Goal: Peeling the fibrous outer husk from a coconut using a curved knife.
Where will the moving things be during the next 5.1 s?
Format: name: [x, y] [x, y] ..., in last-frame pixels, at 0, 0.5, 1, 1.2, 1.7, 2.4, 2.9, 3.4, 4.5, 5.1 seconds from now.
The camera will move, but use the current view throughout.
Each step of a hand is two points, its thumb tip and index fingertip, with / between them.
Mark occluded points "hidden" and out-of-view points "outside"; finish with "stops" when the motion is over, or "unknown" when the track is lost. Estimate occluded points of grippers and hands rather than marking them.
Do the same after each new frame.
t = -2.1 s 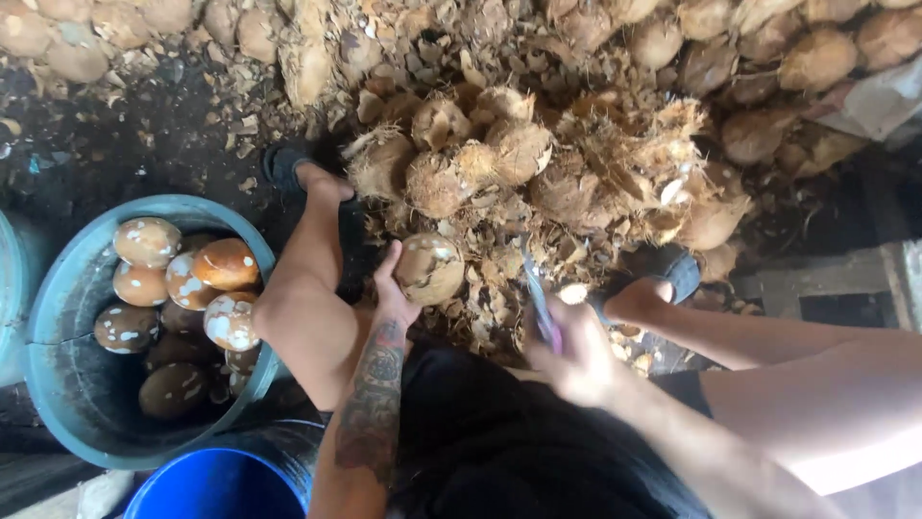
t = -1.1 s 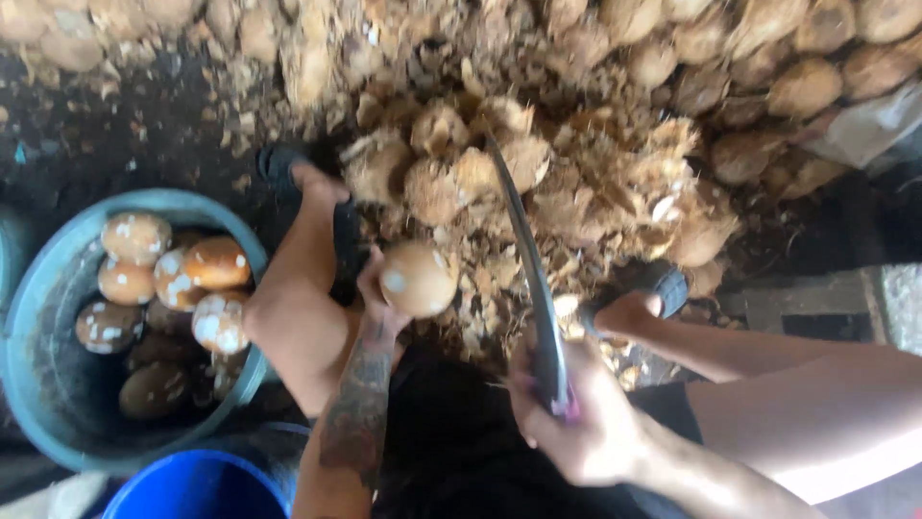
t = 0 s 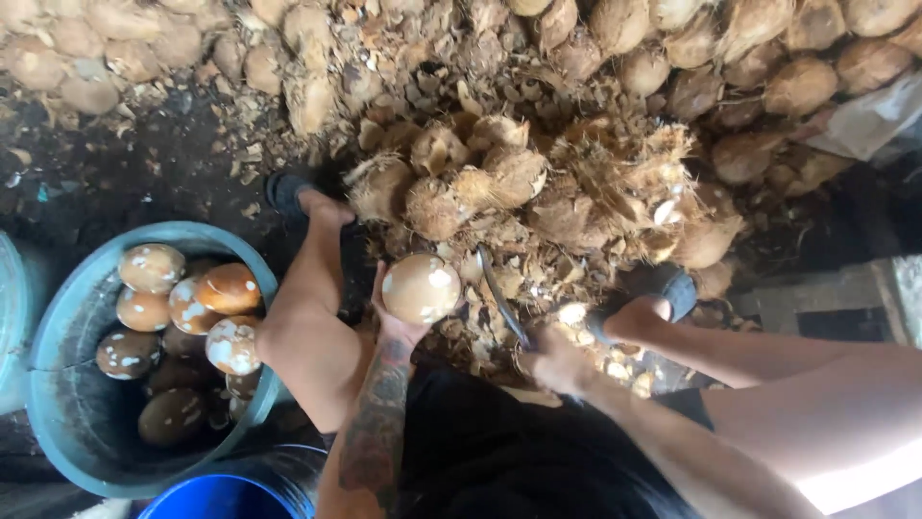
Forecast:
smooth brown coconut with white patches: [421, 288] [421, 280] [428, 284] [407, 269] [436, 289] [436, 291] [446, 292] [431, 282] stops
curved knife: [501, 303] [492, 313] [481, 324] [530, 311] [497, 323] [478, 310] [465, 323] [469, 311] [493, 343] [490, 330]
left hand: [381, 262]/[411, 258] [378, 263]/[404, 259] [396, 261]/[410, 262] [338, 272]/[387, 243] [412, 259]/[429, 263] [424, 271]/[431, 272] [433, 269]/[438, 264] [402, 261]/[420, 264] [405, 261]/[421, 257] [410, 250]/[417, 260]
right hand: [522, 362]/[519, 350] [529, 365]/[528, 364] [493, 378]/[488, 373] [521, 346]/[521, 352] [511, 374]/[507, 371] [502, 363]/[495, 348] [513, 373]/[505, 354] [498, 369]/[501, 362] [500, 359]/[489, 335] [485, 360]/[482, 326]

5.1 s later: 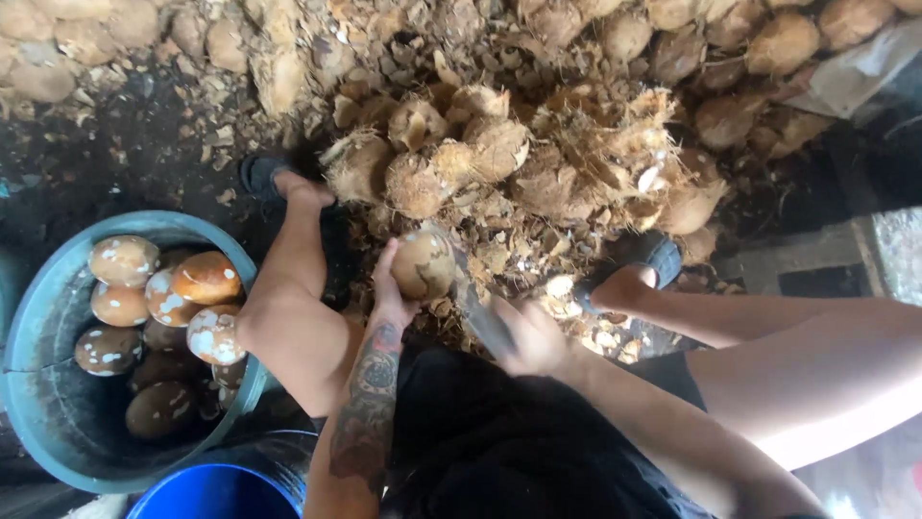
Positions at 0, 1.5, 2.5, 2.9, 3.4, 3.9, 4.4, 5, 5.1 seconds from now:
curved knife: [478, 310] [519, 264] [475, 296] [533, 301] [480, 297] [478, 302] [468, 294] [529, 351] [469, 299]
left hand: [395, 232]/[403, 242] [385, 247]/[397, 245] [371, 252]/[385, 238] [398, 244]/[413, 243] [358, 240]/[393, 225] [395, 243]/[417, 245] [375, 248]/[408, 243] [398, 241]/[419, 245] [400, 241]/[420, 243]
right hand: [474, 340]/[470, 306] [504, 320]/[500, 318] [496, 355]/[491, 339] [512, 362]/[504, 350] [501, 367]/[511, 368] [509, 370]/[513, 373] [507, 356]/[509, 356] [485, 351]/[488, 351] [485, 357]/[490, 352]

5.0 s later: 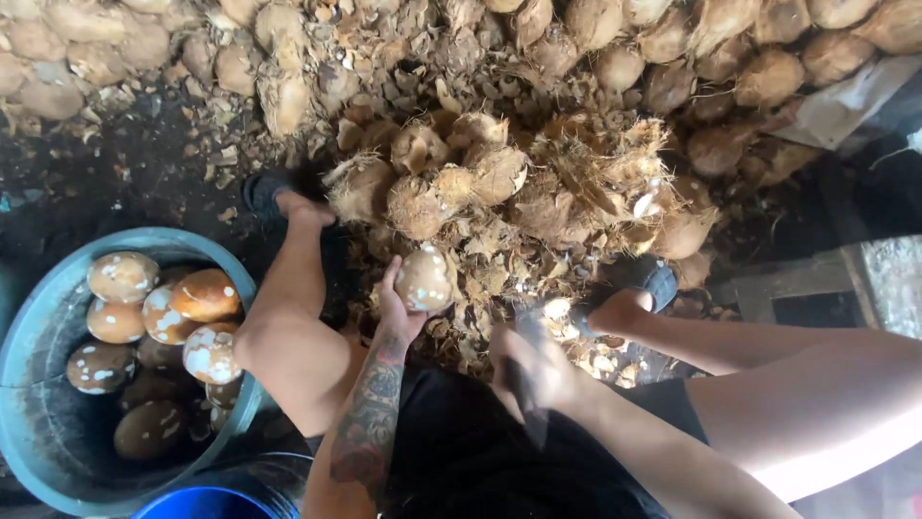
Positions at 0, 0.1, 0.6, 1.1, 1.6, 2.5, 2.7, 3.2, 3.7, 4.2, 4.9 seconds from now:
curved knife: [527, 368] [468, 315] [488, 342] [571, 333] [489, 315] [522, 340] [510, 332] [498, 327] [465, 328] [604, 381] [473, 321]
left hand: [398, 257]/[419, 262] [400, 257]/[419, 260] [397, 258]/[422, 258] [384, 268]/[396, 268] [383, 265]/[416, 249] [418, 269]/[429, 269] [387, 272]/[405, 262] [418, 274]/[414, 256] [418, 284]/[419, 251] [384, 265]/[407, 259] [396, 255]/[396, 268]
right hand: [484, 367]/[487, 368] [484, 374]/[488, 369] [481, 380]/[498, 365] [508, 385]/[516, 382] [498, 386]/[504, 388] [534, 356]/[507, 380] [521, 375]/[528, 392] [503, 363]/[505, 367] [501, 375]/[500, 354] [517, 374]/[518, 411] [490, 368]/[488, 356]

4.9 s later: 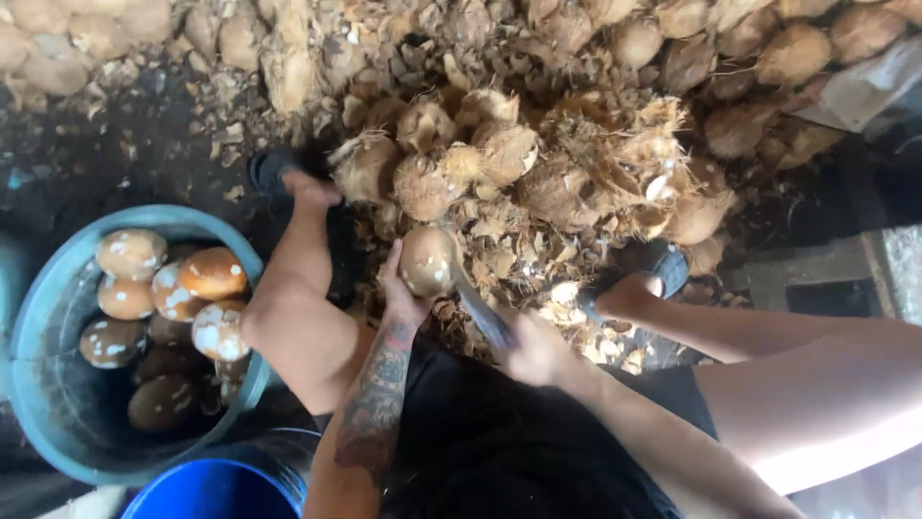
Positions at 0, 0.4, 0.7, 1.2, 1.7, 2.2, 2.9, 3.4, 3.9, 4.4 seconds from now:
smooth brown coconut with white patches: [428, 261] [418, 259] [432, 267] [435, 284] [433, 282] [435, 277] [416, 258] [418, 257] [429, 268] [456, 294]
curved knife: [477, 303] [456, 295] [466, 309] [653, 319] [493, 297] [495, 306] [563, 408] [497, 348] [505, 279] [483, 278]
left hand: [399, 237]/[400, 249] [385, 240]/[413, 238] [398, 248]/[438, 232] [392, 252]/[443, 256] [396, 259]/[421, 256] [409, 254]/[423, 250] [385, 246]/[402, 233] [383, 242]/[402, 232] [401, 243]/[425, 243] [435, 269]/[452, 266]
right hand: [494, 350]/[492, 338] [488, 366]/[489, 360] [487, 396]/[491, 394] [533, 455]/[554, 442] [521, 365]/[527, 365] [520, 371]/[518, 372] [505, 334]/[508, 367] [492, 392]/[500, 386] [506, 351]/[513, 345] [498, 341]/[513, 340]

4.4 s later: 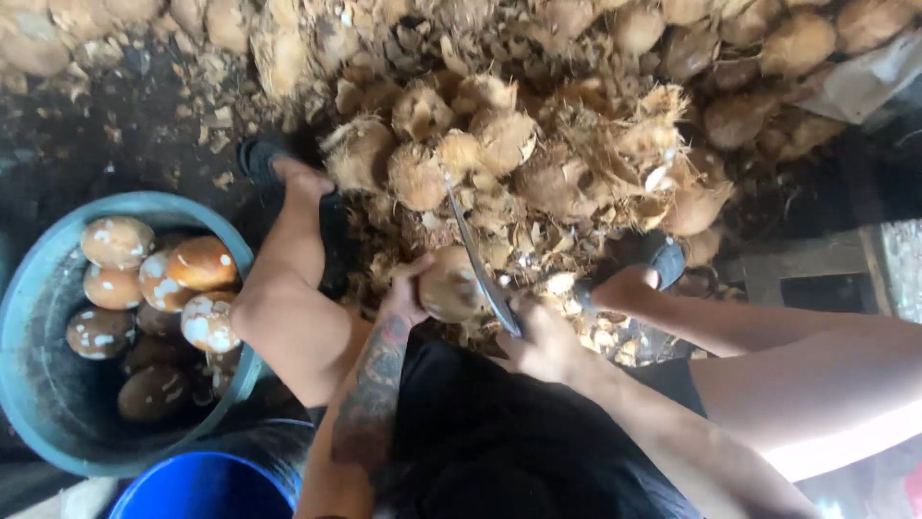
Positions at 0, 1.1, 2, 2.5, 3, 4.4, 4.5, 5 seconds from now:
smooth brown coconut with white patches: [451, 284] [433, 262] [416, 244] [430, 254] [431, 257] [445, 276] [450, 271] [437, 277]
curved knife: [478, 268] [472, 301] [496, 256] [482, 268] [447, 284] [469, 292] [461, 314] [496, 265]
left hand: [429, 259]/[447, 256] [407, 233]/[426, 235] [350, 234]/[398, 211] [398, 233]/[415, 232] [404, 231]/[426, 235] [431, 244]/[441, 251] [435, 247]/[440, 253] [420, 251]/[425, 242]
right hand: [493, 332]/[508, 331] [497, 340]/[492, 319] [508, 317]/[510, 313] [498, 326]/[498, 311] [480, 333]/[474, 307] [504, 336]/[507, 315] [492, 344]/[497, 322] [497, 309]/[505, 312]

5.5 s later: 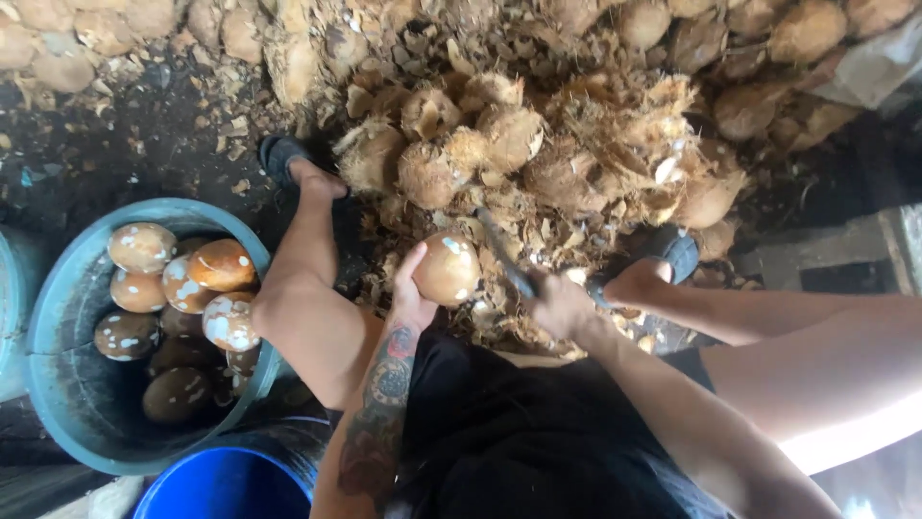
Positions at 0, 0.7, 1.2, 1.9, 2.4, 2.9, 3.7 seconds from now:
smooth brown coconut with white patches: [445, 268] [444, 267] [453, 268] [448, 268] [436, 273] [420, 274] [423, 263]
curved knife: [503, 255] [460, 283] [504, 258] [470, 272] [511, 247] [542, 255] [556, 257]
left hand: [425, 240]/[435, 240] [425, 236]/[418, 241] [435, 243]/[437, 241] [431, 235]/[439, 239] [412, 247]/[426, 251] [387, 251]/[399, 253] [387, 248]/[399, 249]
right hand: [513, 314]/[523, 305] [497, 326]/[505, 319] [504, 302]/[511, 301] [507, 308]/[499, 283] [536, 283]/[547, 255] [561, 262]/[569, 223] [584, 252]/[582, 229]

